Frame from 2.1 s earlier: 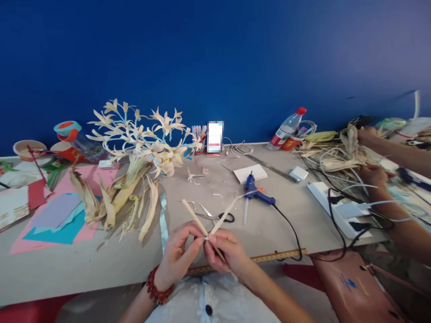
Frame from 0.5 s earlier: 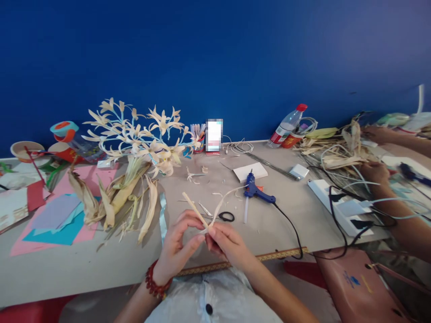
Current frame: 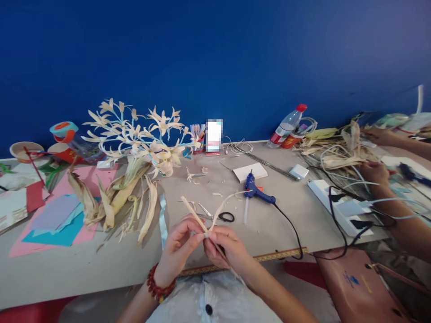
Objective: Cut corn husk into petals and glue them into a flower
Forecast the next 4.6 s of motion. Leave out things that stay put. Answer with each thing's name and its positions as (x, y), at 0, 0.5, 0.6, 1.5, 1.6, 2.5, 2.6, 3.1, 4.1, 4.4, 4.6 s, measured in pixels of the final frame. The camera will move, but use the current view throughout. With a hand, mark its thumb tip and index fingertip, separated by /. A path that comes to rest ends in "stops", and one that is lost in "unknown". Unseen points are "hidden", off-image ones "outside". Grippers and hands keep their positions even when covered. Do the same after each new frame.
thin wooden stick: (207, 233) (207, 234) (207, 233) (205, 234) (205, 233) (206, 236) (206, 236) (212, 236) (219, 232) (207, 238) (217, 238)
narrow pale corn husk strip: (222, 205) (223, 211) (222, 209) (219, 221) (218, 221) (222, 226) (221, 225) (219, 228) (218, 229) (218, 227) (217, 226)
right hand: (209, 231)/(213, 252) (209, 232)/(213, 254) (208, 232)/(213, 254) (206, 233)/(209, 253) (205, 232)/(209, 254) (207, 238)/(216, 258) (204, 236)/(214, 260) (217, 236)/(220, 258) (223, 245)/(224, 253) (207, 235)/(215, 260) (216, 230)/(226, 257)

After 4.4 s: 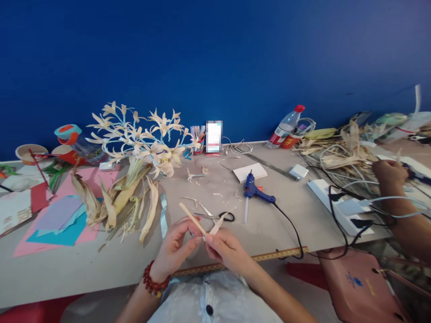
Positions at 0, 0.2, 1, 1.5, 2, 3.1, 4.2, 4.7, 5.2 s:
thin wooden stick: (207, 236) (216, 236) (219, 223) (231, 230) (232, 213) (213, 241) (223, 234) (213, 238) (248, 206)
narrow pale corn husk strip: (218, 225) (216, 224) (209, 204) (197, 223) (215, 227) (211, 232) (215, 234) (211, 228) (208, 222)
left hand: (200, 237)/(200, 241) (200, 238)/(199, 243) (199, 223)/(198, 225) (187, 231)/(194, 224) (201, 234)/(198, 240) (203, 237)/(202, 242) (201, 234)/(199, 239) (201, 232)/(200, 236) (196, 225)/(194, 230)
right hand: (207, 233)/(215, 258) (216, 228)/(225, 255) (202, 231)/(204, 226) (215, 236)/(219, 236) (232, 208)/(220, 217) (211, 233)/(222, 260) (225, 228)/(233, 252) (210, 229)/(219, 253) (244, 198)/(237, 204)

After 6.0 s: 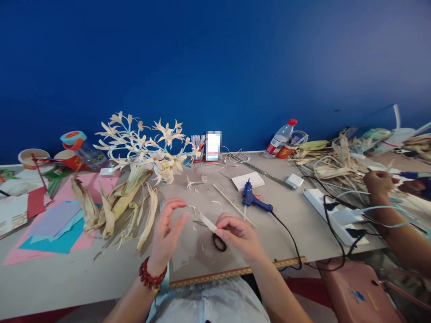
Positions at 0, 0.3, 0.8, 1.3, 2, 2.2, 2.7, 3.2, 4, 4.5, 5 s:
thin wooden stick: (234, 205) (234, 205) (234, 205) (234, 205) (234, 205) (234, 205) (233, 200) (228, 243) (216, 245) (223, 248) (214, 246)
narrow pale corn husk strip: (208, 223) (207, 219) (203, 220) (204, 223) (207, 219) (201, 219) (207, 221) (203, 216) (212, 231) (211, 242) (208, 233)
left hand: (185, 214)/(186, 207) (202, 230)/(203, 229) (203, 229)/(203, 236) (199, 229)/(201, 234) (207, 235)/(207, 235) (201, 232)/(205, 234) (199, 231)/(199, 233) (193, 226)/(194, 228) (207, 238)/(205, 244) (200, 239)/(198, 245) (203, 240)/(203, 245)
right hand: (216, 229)/(218, 234) (210, 234)/(212, 235) (209, 234)/(212, 239) (210, 236)/(214, 240) (209, 232)/(211, 235) (216, 221)/(214, 224) (237, 203)/(232, 200) (227, 239)/(225, 248) (210, 237)/(211, 256) (216, 237)/(219, 261) (207, 238)/(207, 258)

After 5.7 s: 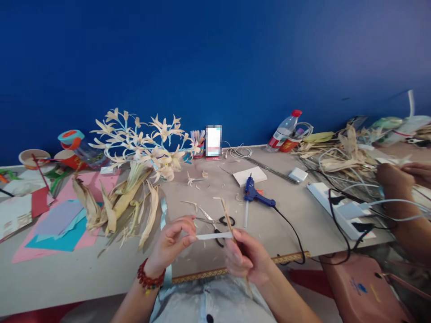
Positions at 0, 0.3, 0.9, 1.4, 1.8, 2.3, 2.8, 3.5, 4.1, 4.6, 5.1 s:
thin wooden stick: (234, 240) (237, 198) (227, 199) stops
narrow pale corn husk strip: (215, 236) (196, 220) (204, 219) (143, 215) (173, 208) (181, 212) (186, 213) (188, 215) (194, 229) (202, 228) (204, 210)
black-handled scissors: (214, 223) (214, 223) (214, 223) (214, 224) (217, 228) (207, 237) (206, 240) (214, 226) (213, 222) (218, 220) (206, 239)
left hand: (194, 236)/(194, 240) (184, 230)/(183, 233) (199, 231)/(198, 234) (158, 224)/(157, 221) (176, 216)/(175, 215) (183, 216)/(181, 217) (190, 218)/(188, 221) (193, 222)/(191, 224) (174, 224)/(178, 225) (198, 230)/(197, 231) (198, 223)/(196, 228)
right hand: (234, 230)/(241, 257) (234, 204)/(231, 196) (202, 232)/(201, 234) (225, 235)/(222, 226) (231, 236)/(227, 232) (209, 257)/(214, 246) (211, 260)/(212, 247) (211, 244)/(217, 230) (204, 239)/(215, 221) (214, 231)/(216, 217) (202, 255)/(206, 240)

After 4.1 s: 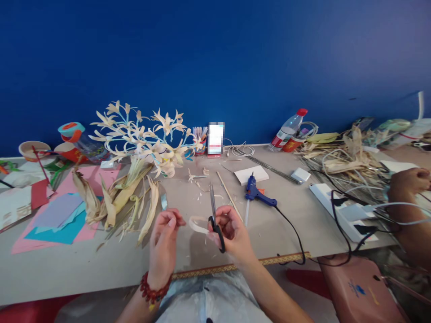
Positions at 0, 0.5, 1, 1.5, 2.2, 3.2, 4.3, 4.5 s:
narrow pale corn husk strip: (195, 225) (203, 225) (206, 207) (207, 206) (207, 206) (211, 219) (204, 237) (205, 238)
black-handled scissors: (215, 219) (219, 218) (207, 236) (206, 234) (206, 233) (211, 242) (220, 226) (220, 227)
left hand: (175, 219)/(179, 221) (199, 227)/(198, 228) (200, 220)/(197, 225) (200, 220)/(197, 225) (199, 219)/(196, 225) (199, 227)/(192, 230) (202, 238)/(216, 222) (201, 237)/(215, 221)
right hand: (205, 236)/(217, 218) (216, 228)/(217, 214) (203, 252)/(207, 237) (203, 250)/(206, 236) (203, 247)/(207, 236) (212, 262)/(211, 245) (208, 242)/(217, 223) (206, 242)/(216, 222)

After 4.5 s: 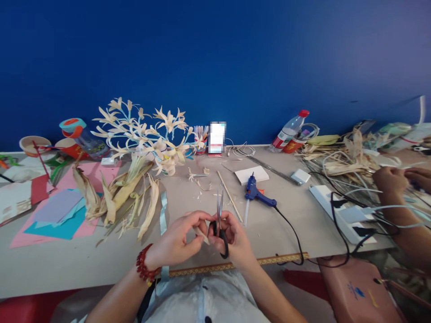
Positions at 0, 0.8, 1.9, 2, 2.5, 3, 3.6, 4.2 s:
narrow pale corn husk strip: (204, 236) (202, 219) (193, 208) stops
black-handled scissors: (220, 225) (220, 222) (211, 245) (211, 241) stops
left hand: (200, 235)/(215, 220) (203, 228)/(204, 233) (194, 216)/(194, 221) (198, 217)/(197, 223) stops
right hand: (206, 240)/(215, 220) (205, 232)/(216, 216) (212, 265)/(218, 261) (213, 262)/(218, 258) (211, 260)/(218, 256) stops

